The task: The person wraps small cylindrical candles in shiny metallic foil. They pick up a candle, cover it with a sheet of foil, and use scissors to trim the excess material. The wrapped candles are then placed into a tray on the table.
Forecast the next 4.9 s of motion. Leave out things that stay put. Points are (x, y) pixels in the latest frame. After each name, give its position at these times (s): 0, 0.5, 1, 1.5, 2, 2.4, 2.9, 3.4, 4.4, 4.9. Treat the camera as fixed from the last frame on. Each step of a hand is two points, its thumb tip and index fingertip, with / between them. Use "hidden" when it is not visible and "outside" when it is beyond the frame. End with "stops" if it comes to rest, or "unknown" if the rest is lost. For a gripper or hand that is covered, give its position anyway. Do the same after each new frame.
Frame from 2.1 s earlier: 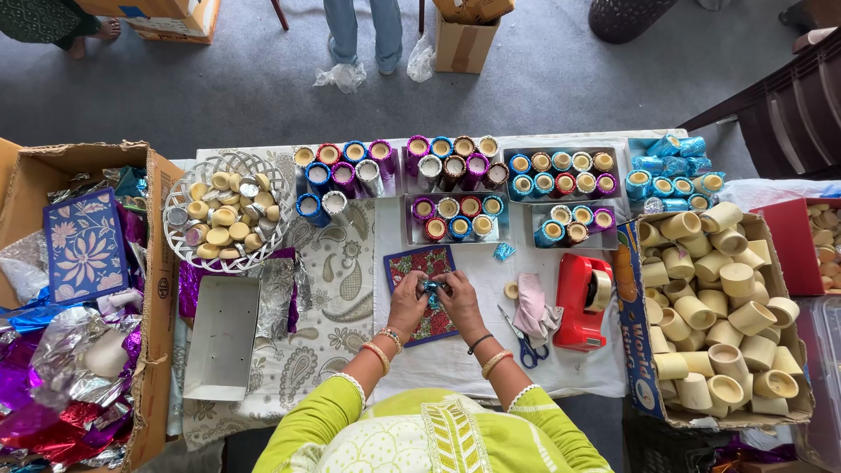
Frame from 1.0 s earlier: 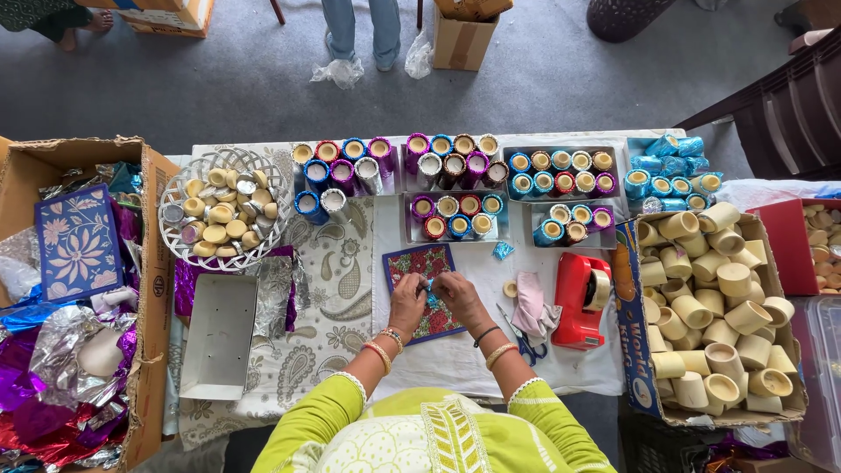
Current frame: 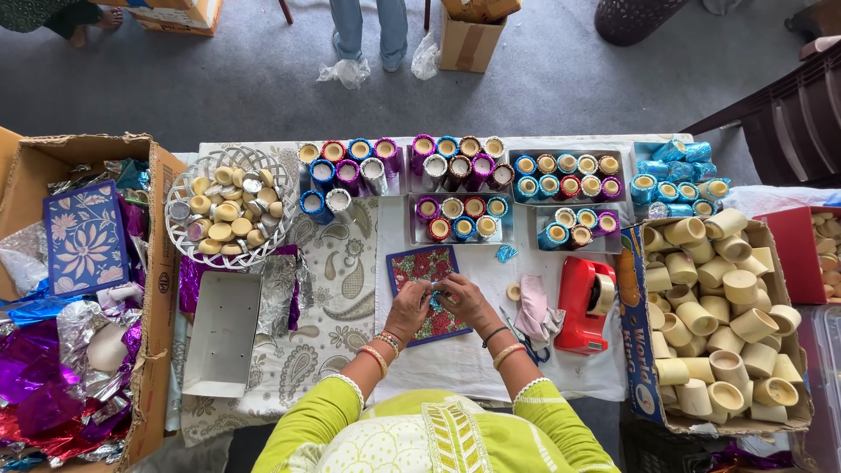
strip of clear tape: hidden hidden hidden hidden hidden hidden hidden hidden (603, 332) (599, 359)
left hand: (430, 297)/(430, 287) (429, 300)/(432, 282) (423, 307)/(434, 286) (420, 311)/(435, 288) (416, 313)/(435, 288) (421, 316)/(436, 291) (421, 323)/(433, 295) (412, 319)/(430, 294) (408, 317)/(430, 294) (406, 316)/(428, 294)
right hand: (437, 299)/(435, 287) (439, 303)/(435, 292) (443, 310)/(435, 294) (444, 299)/(440, 290) (441, 297)/(448, 286) (441, 296)/(447, 283) (438, 291)/(446, 284) (581, 337)/(584, 336) (609, 345)/(608, 343) (600, 355)/(612, 359)

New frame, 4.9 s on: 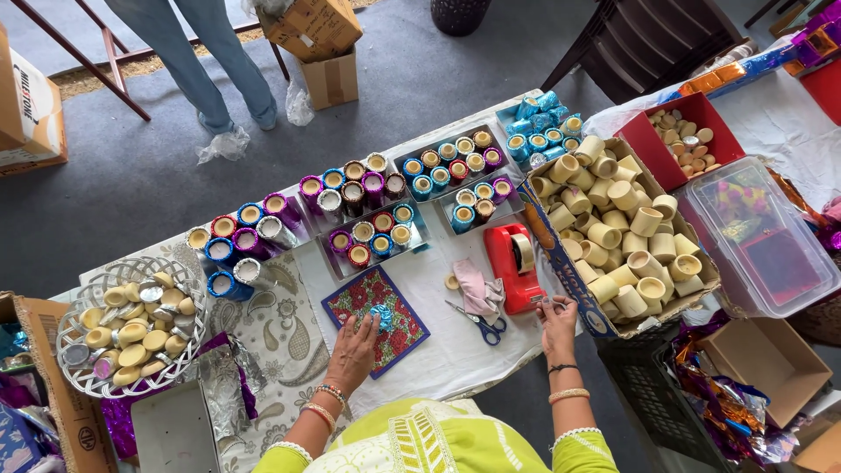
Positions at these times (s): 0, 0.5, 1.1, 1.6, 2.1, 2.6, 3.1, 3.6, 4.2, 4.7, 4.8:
strip of clear tape: (547, 302) (532, 327) (392, 295) hidden hidden hidden hidden hidden hidden hidden hidden
left hand: (364, 344)/(375, 314) (367, 345)/(377, 314) (375, 342)/(378, 310) (376, 345)/(378, 318) (376, 340)/(376, 317) (376, 342)/(375, 310) (388, 312)/(379, 287) (386, 324)/(383, 301) (393, 335)/(384, 308) (387, 329)/(389, 314) (391, 334)/(391, 318)
right hand: (546, 298)/(556, 297) (525, 327)/(541, 323) (386, 301)/(394, 290) (378, 308)/(377, 295) (382, 308)/(386, 288) (384, 306)/(394, 293) (411, 292)/(409, 294) (404, 324)/(397, 296) (402, 324)/(390, 309) (408, 322)/(398, 307) (407, 321)/(400, 309)

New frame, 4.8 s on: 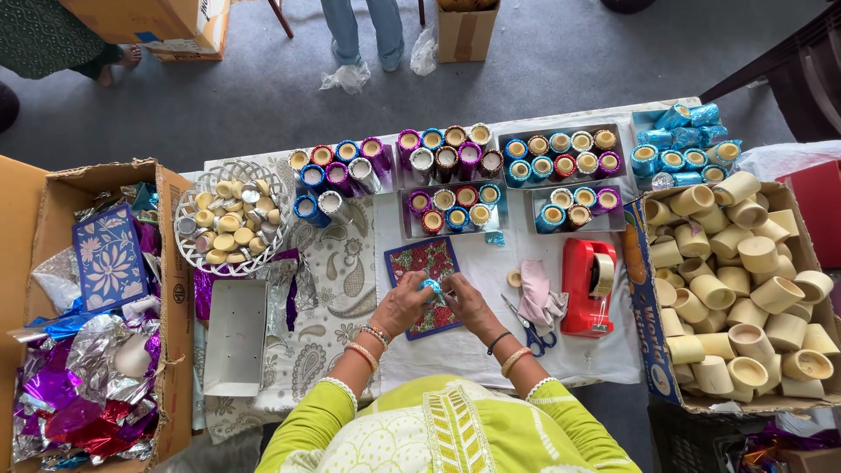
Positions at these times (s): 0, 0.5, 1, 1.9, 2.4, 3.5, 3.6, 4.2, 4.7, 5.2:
right hand: (446, 298)/(443, 284) (444, 286)/(445, 275) (446, 297)/(439, 289) (433, 289)/(440, 277) (443, 297)/(431, 285) (439, 303)/(433, 286) (446, 294)/(444, 281) (440, 302)/(432, 285) (438, 313)/(430, 283) (437, 305)/(436, 288)

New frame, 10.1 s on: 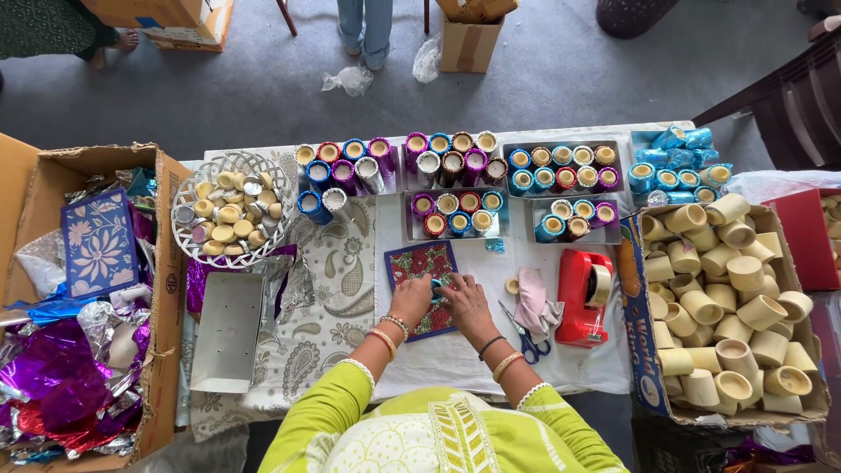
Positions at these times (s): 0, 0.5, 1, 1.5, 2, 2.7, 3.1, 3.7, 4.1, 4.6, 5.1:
left hand: (427, 289)/(426, 286) (425, 285)/(426, 278) (418, 294)/(421, 291) (416, 294)/(429, 285) (414, 298)/(429, 289) (410, 300)/(426, 290) (414, 298)/(427, 285) (409, 290)/(424, 282) (407, 290)/(426, 281) (413, 295)/(431, 282) (409, 298)/(429, 283)
right hand: (443, 306)/(437, 289) (439, 303)/(437, 291) (439, 300)/(436, 291) (437, 292)/(439, 279) (437, 277)/(438, 270) (438, 276)/(441, 270) (439, 276)/(444, 268) (435, 299)/(433, 291) stops

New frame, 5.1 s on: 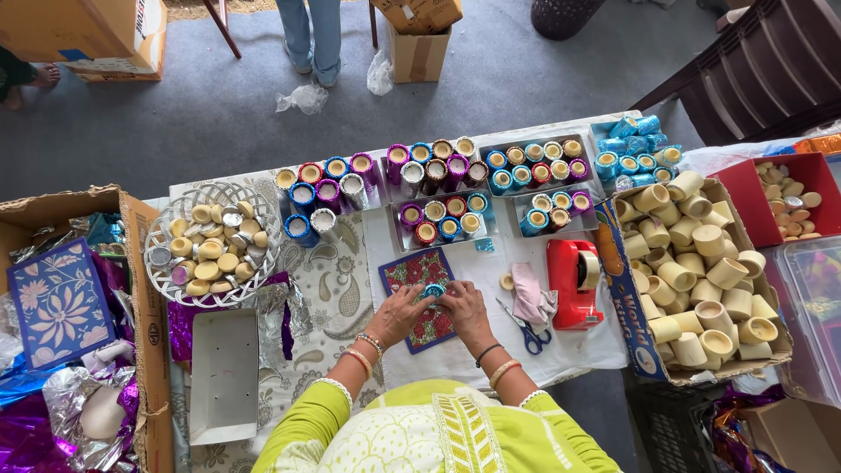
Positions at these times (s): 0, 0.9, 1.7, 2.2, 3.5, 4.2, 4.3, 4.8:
small round beige disc: (506, 281) (506, 281) (506, 281) (506, 281) (501, 284) (440, 300) (437, 298) (432, 299)
right hand: (438, 308)/(439, 299) (443, 309)/(437, 300) (441, 312)/(440, 306) (441, 316)/(441, 311) (503, 290)/(500, 275) (435, 302)/(437, 285) (433, 305)/(435, 288) (432, 310)/(431, 291)

